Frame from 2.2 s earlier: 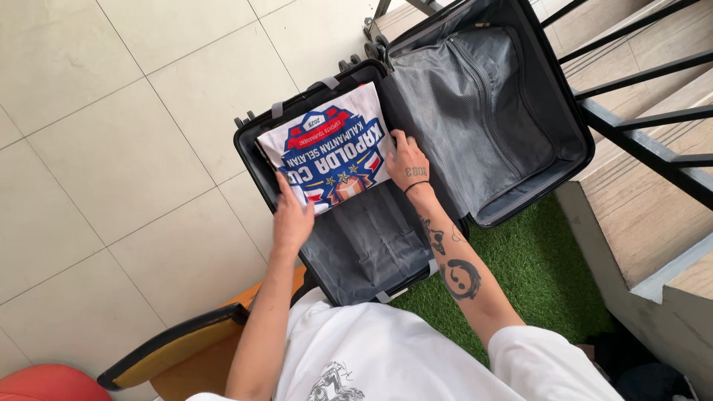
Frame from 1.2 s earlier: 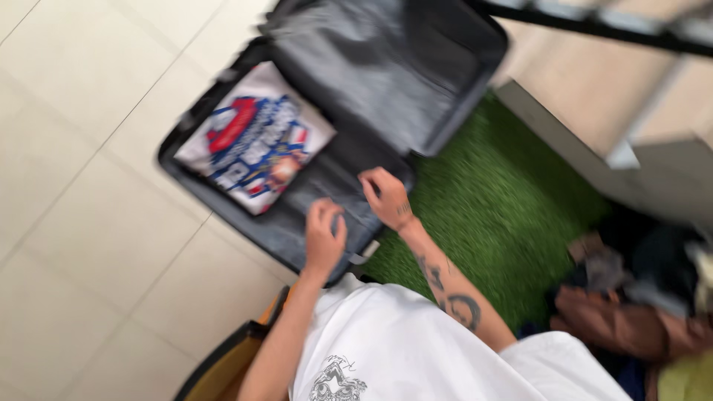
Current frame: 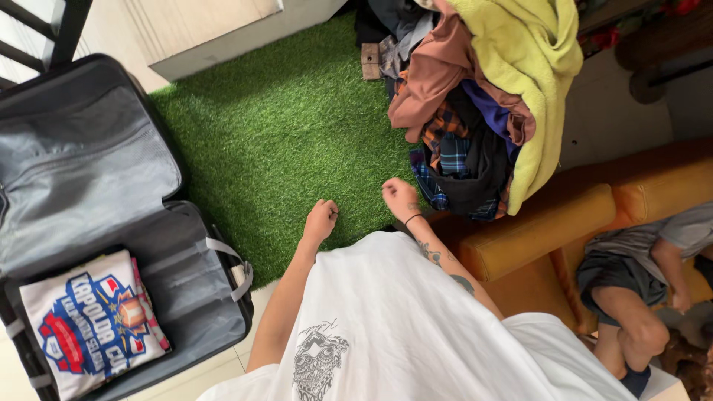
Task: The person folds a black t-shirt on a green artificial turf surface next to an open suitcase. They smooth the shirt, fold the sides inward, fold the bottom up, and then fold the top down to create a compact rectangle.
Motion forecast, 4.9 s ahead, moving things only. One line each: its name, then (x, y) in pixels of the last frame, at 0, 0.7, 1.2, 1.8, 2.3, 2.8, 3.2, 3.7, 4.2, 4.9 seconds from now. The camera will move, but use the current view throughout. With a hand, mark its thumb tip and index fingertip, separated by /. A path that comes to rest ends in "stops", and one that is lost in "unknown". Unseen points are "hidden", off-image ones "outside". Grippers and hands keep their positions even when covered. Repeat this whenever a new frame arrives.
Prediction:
black printed t-shirt: hidden hidden hidden (446, 63) (459, 83) (426, 130) (292, 216) (320, 199) (312, 202) (307, 198)
brown garment: (435, 72) (435, 72) (435, 72) (472, 46) (526, 40) (521, 41) (505, 51) (470, 73) stops
yellow-green towel: (529, 67) (529, 67) (529, 67) (529, 67) (569, 37) (566, 53) (535, 49) stops
left hand: (335, 216)/(335, 211) (337, 211)/(338, 209) (383, 160)/(362, 134) (482, 142)/(494, 114) (449, 90)/(450, 57) (380, 117)/(383, 112) (295, 194)/(280, 185) (300, 229)/(290, 218) (292, 244)/(280, 232) (294, 329)/(292, 324)
right hand: (383, 187)/(383, 185) (467, 169)/(492, 160) (461, 175)/(481, 160) (497, 80)/(503, 54) (500, 88)/(574, 39) (485, 65)/(539, 31) (487, 86)/(512, 53) (374, 211)/(378, 186) (345, 226)/(343, 206) (408, 260)/(408, 261)

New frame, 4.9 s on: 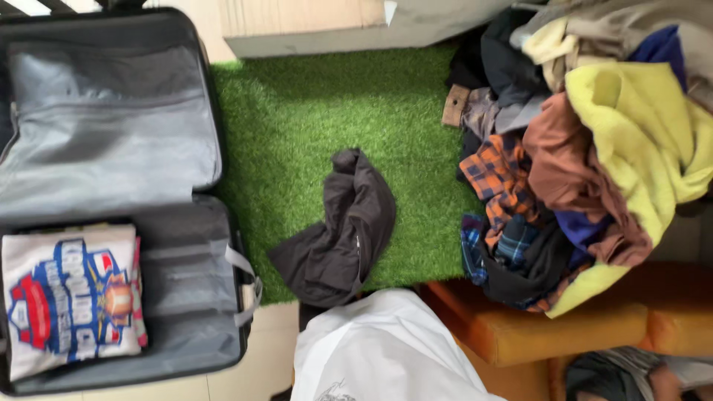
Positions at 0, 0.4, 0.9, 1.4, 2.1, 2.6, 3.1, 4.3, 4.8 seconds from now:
black printed t-shirt: (343, 232) (343, 232) (343, 232) (343, 232) (343, 232) (343, 232) (348, 242) (368, 244) (375, 265)
left hand: (287, 371)/(286, 364) (280, 355)/(280, 350) (285, 352)/(285, 349) (288, 348)/(288, 346) (338, 329)/(338, 315) (325, 324)/(330, 318) (364, 299)/(361, 286) (324, 255)/(327, 247) (351, 289)/(364, 270)
right hand: (430, 341)/(429, 341) (424, 336)/(421, 340) (423, 340)/(418, 347) (441, 347)/(436, 358) (416, 315)/(420, 307) (416, 301)/(431, 292) (386, 249)/(383, 247) (404, 238)/(409, 228) (390, 295)/(386, 298)

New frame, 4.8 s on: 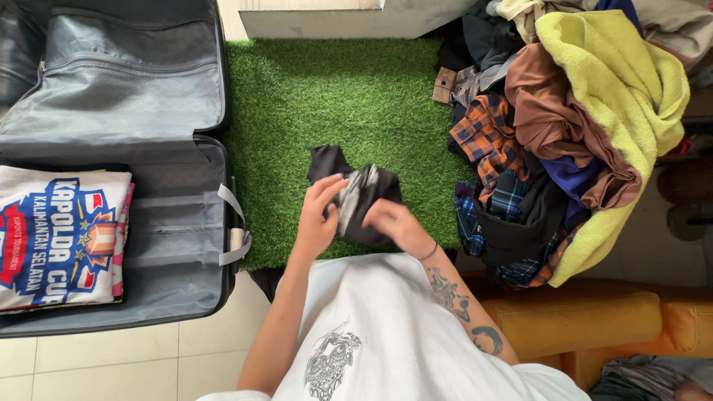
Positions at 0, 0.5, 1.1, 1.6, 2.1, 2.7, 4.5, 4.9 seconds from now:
black printed t-shirt: (359, 198) (349, 223) (355, 177) (374, 298) (336, 105) (332, 118) (348, 74) (352, 137)
left hand: (332, 208)/(347, 186) (359, 234)/(369, 229) (274, 150)/(264, 145) (156, 344)/(154, 345) (276, 113)/(250, 88) (329, 211)/(317, 204) (221, 68)/(191, 44) (295, 208)/(280, 195)
right hand: (371, 217)/(368, 225) (409, 198)/(404, 206) (430, 158)/(441, 139) (502, 245)/(499, 243) (434, 87)/(451, 64) (351, 233)/(358, 201) unknown

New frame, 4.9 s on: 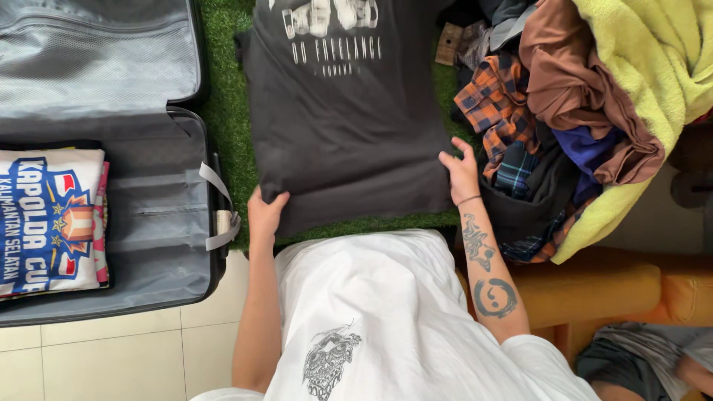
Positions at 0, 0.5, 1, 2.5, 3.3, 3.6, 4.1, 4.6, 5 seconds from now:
black printed t-shirt: (348, 111) (344, 117) (343, 119) (343, 111) (351, 115) (358, 104) (362, 108) stops
left hand: (287, 192)/(270, 178) (273, 208)/(256, 198) (274, 225)/(263, 204) (272, 214)/(262, 203) (283, 198)/(279, 190) (331, 214)/(330, 194) (262, 72)/(255, 65) (255, 30)/(241, 18) (237, 22)/(226, 18)
right hand: (441, 154)/(451, 137) (438, 179)/(452, 159) (431, 193)/(443, 170) (404, 179)/(415, 154) (377, 177)/(381, 160) (321, 192)/(323, 195) (315, 215)/(315, 213) (318, 224)/(321, 222) (318, 229)/(322, 225)

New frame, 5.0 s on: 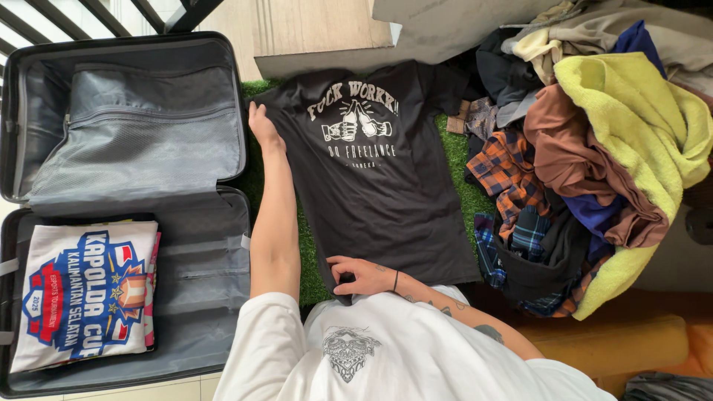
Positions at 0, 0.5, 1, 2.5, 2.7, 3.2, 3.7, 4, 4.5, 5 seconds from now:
black printed t-shirt: (377, 178) (380, 175) (383, 170) (383, 179) (381, 174) (378, 168) (392, 175) (378, 173) (367, 182) (365, 180)
left hand: (263, 105)/(253, 101) (266, 98)/(273, 100) (302, 78)/(287, 64) (353, 251)/(350, 248) (386, 181)/(386, 176) (447, 118)/(455, 103) (445, 73)/(445, 58) (365, 59)/(370, 48) (333, 120)/(329, 108) (342, 110)/(325, 105)
right hand: (338, 292)/(342, 288) (340, 299)/(345, 294) (356, 287)/(351, 285) (446, 240)/(463, 224) (445, 245)/(459, 241) (445, 247)/(464, 251) (444, 253)/(455, 240) (420, 275)/(423, 259) (408, 262)/(412, 255) (393, 259)/(398, 240)

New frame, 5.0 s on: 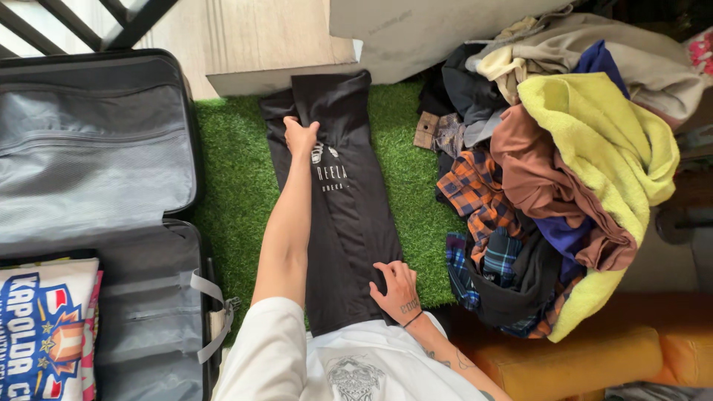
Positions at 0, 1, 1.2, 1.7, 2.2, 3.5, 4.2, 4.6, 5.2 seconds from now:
black printed t-shirt: (340, 200) (339, 204) (339, 204) (325, 208) (326, 218) (333, 226) (331, 214) (328, 194) (327, 178)
left hand: (314, 123)/(296, 118) (326, 111)/(313, 96) (358, 132)/(336, 106) (355, 260)/(355, 239) (315, 307)/(300, 296) (291, 361)/(307, 319) (301, 313)/(298, 305) (281, 242)/(280, 236) (293, 217)/(278, 201)
right hand: (371, 284)/(376, 265) (373, 287)/(377, 273) (372, 288)/(376, 274) (373, 294)/(372, 283) (383, 292)/(397, 282) (419, 324)/(398, 296) (403, 293)/(396, 288) (392, 220)/(386, 215) (370, 197)/(386, 187)

